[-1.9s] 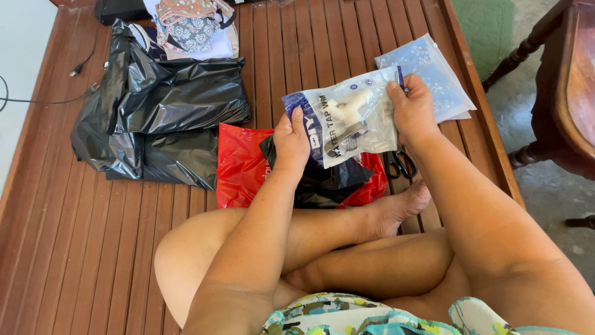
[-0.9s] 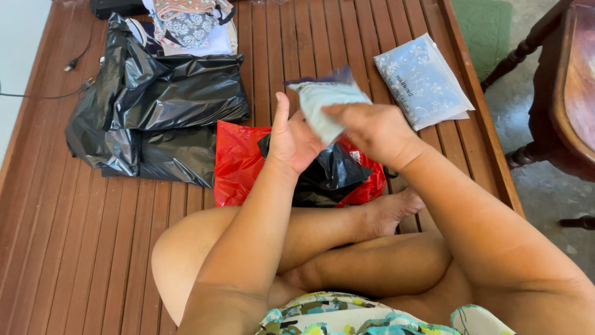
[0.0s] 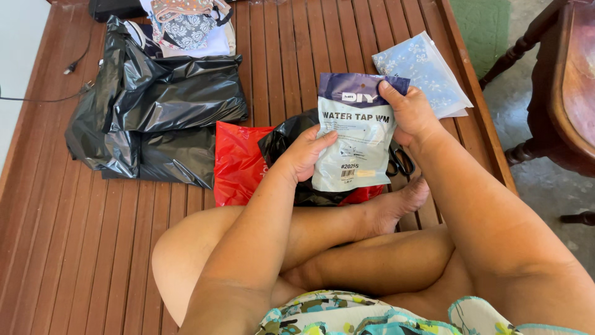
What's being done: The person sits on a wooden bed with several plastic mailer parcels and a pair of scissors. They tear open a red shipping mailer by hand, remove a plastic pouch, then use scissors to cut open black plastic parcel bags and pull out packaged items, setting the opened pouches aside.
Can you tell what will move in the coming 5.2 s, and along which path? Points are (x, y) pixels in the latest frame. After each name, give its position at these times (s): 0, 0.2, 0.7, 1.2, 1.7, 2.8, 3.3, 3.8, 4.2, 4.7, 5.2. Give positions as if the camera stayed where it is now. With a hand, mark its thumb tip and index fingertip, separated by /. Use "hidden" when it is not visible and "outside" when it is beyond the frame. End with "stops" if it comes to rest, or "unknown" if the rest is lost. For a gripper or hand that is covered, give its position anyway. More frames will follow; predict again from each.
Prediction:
blue and white water tap pouch: (355, 132) (356, 133) (341, 141) (320, 131) (341, 100) (432, 84) (431, 97) stops
red plastic mailer: (251, 166) (251, 166) (251, 166) (251, 166) (251, 166) (251, 166) (311, 174) (260, 159) (269, 146) (183, 208) (171, 209)
small crumpled black plastic bag: (296, 149) (296, 149) (296, 149) (296, 149) (296, 149) (316, 163) (265, 159) (270, 200) (221, 201) (137, 277) (123, 280)
left hand: (335, 133)/(343, 128) (337, 135)/(344, 129) (322, 113)/(328, 115) (279, 104)/(296, 114) (336, 129)/(335, 123) (300, 152)/(276, 113) (240, 120)/(252, 121) (292, 173)/(291, 123) (250, 147)/(250, 137) (179, 238)/(164, 214) (114, 126)/(94, 128)
right hand: (380, 84)/(373, 88) (383, 84)/(374, 89) (361, 93)/(352, 98) (341, 127)/(335, 126) (367, 108)/(359, 107) (447, 103)/(471, 88) (349, 183)/(343, 150) (324, 154)/(324, 151) (343, 148)/(340, 135) (362, 169)/(361, 159) (388, 163)/(389, 154)

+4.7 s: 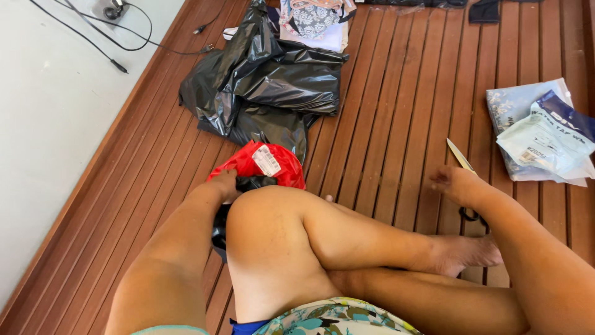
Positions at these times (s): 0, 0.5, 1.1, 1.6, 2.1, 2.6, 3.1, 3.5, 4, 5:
small crumpled black plastic bag: (228, 209) (222, 231) stops
large black plastic parcel bag: (279, 73) (277, 70) (291, 57) (372, 65) (433, 72) (403, 127) (399, 128) (409, 126) (410, 126) (406, 122)
black-handled scissors: (467, 171) (467, 171) (467, 171) (467, 171) (467, 171) (467, 171) (467, 171) (471, 189) (473, 184) (499, 197)
left hand: (242, 194)/(235, 169) (224, 78)/(207, 75) (245, 29)/(243, 31) outside (397, 52)/(402, 54) (352, 105)/(360, 108) (326, 139)/(321, 141) (348, 140)/(348, 149) (347, 146)/(336, 142) (354, 135)/(326, 130)
right hand: (436, 187)/(437, 177) (466, 190)/(469, 181) (461, 189)/(463, 181) (389, 167)/(419, 137) (445, 148)/(467, 117) (428, 154)/(422, 125) (475, 169)/(480, 152) (467, 197)/(485, 200) (455, 191)/(479, 189) (507, 197)/(517, 210)

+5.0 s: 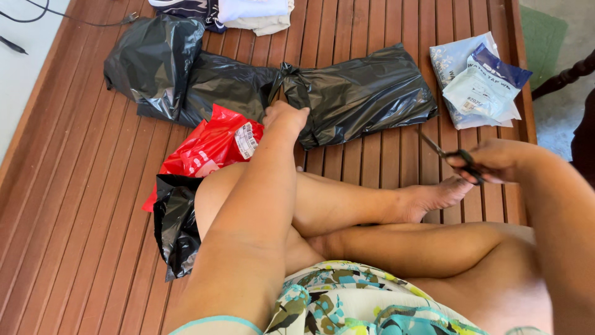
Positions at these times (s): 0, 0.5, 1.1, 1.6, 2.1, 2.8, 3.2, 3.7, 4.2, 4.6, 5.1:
black-handled scissors: (446, 156) (375, 160) (344, 170) (338, 167) (331, 157) (400, 149) (409, 153) (405, 158) (390, 153) stops
left hand: (309, 114)/(281, 112) (310, 138)/(301, 112) (312, 136)/(308, 126) (312, 137)/(309, 129) (314, 139)/(311, 129) (311, 133)/(311, 130) (309, 139)/(314, 129) (309, 138)/(311, 130) (310, 140)/(313, 132) (308, 143)/(314, 137) (327, 132)/(304, 117)
right hand: (451, 160)/(460, 170) (403, 176)/(392, 188) (357, 173)/(356, 196) (348, 173)/(350, 193) (341, 156)/(339, 183) (427, 171)/(424, 157) (443, 167)/(434, 151) (419, 156)/(418, 150) (323, 137)/(323, 132) (338, 127)/(341, 128) (345, 131)/(347, 127)

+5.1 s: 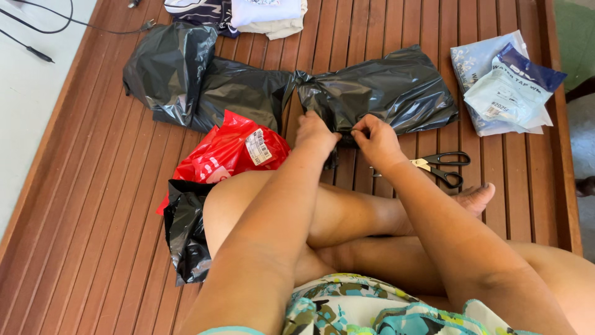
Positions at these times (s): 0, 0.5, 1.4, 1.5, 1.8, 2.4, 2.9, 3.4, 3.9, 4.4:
large black plastic parcel bag: (377, 96) (381, 99) (387, 97) (382, 99) (377, 99) (386, 98) (383, 101) (384, 102) (384, 108) (385, 109)
left hand: (336, 135)/(312, 118) (326, 133)/(324, 127) (322, 113)/(319, 109) (308, 109)/(308, 109) (305, 108)/(300, 106) (313, 120)/(307, 107) (316, 117)/(311, 107) (327, 120)/(338, 96) (331, 114)/(335, 81) (323, 134)/(331, 118)
right hand: (354, 134)/(357, 130) (358, 122)/(358, 122) (365, 106)/(369, 102) (395, 93)/(399, 93) (405, 97)/(412, 91) (364, 129)/(365, 108) (380, 138)/(401, 89) (386, 126)/(397, 89) (405, 126)/(426, 87) (390, 130)/(402, 104)

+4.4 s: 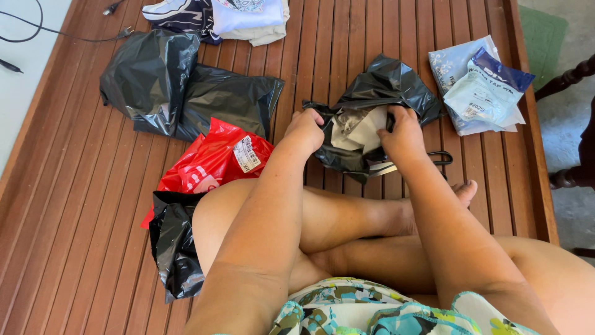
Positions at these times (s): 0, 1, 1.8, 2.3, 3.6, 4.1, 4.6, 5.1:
large black plastic parcel bag: (374, 112) (382, 115) (444, 94) (416, 120) (231, 132) stops
white YOTO pouch with toiletries: (359, 129) (369, 135) hidden hidden (405, 119) (422, 118) (385, 116) (385, 107)
left hand: (312, 138)/(320, 122) (333, 143)/(352, 124) (310, 108)/(307, 123) (320, 133)/(319, 136) (125, 112)/(72, 96) (362, 138)/(368, 97) (315, 67)/(320, 68) (326, 50)/(323, 52)
right hand: (379, 132)/(390, 106) (370, 134)/(358, 111) (434, 86)/(427, 63) (424, 109)/(410, 95) (438, 107)/(422, 102) (437, 108)/(418, 103) (404, 122)/(399, 116) (421, 106)/(412, 105)

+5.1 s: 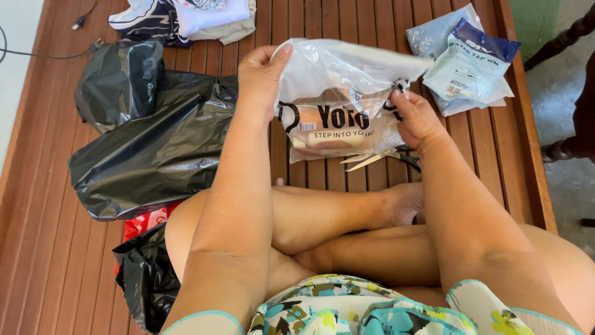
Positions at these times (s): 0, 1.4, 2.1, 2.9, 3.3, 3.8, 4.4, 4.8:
white YOTO pouch with toiletries: (342, 104) (345, 102) (350, 74) (302, 79) (326, 83) (327, 98) (327, 96) (321, 106)
left hand: (288, 48)/(286, 51) (312, 128)/(295, 119) (315, 84)/(315, 83) (279, 74)/(284, 74) (281, 75)/(290, 76) (277, 77)/(291, 79) (273, 81)/(286, 90) (281, 92)/(285, 93)
right hand: (394, 95)/(386, 94) (373, 123)/(383, 113) (375, 72)/(373, 67) (349, 111)/(344, 108) (380, 112)/(369, 107) (368, 123)/(362, 114) (367, 126)/(365, 110) (364, 121)/(359, 111)

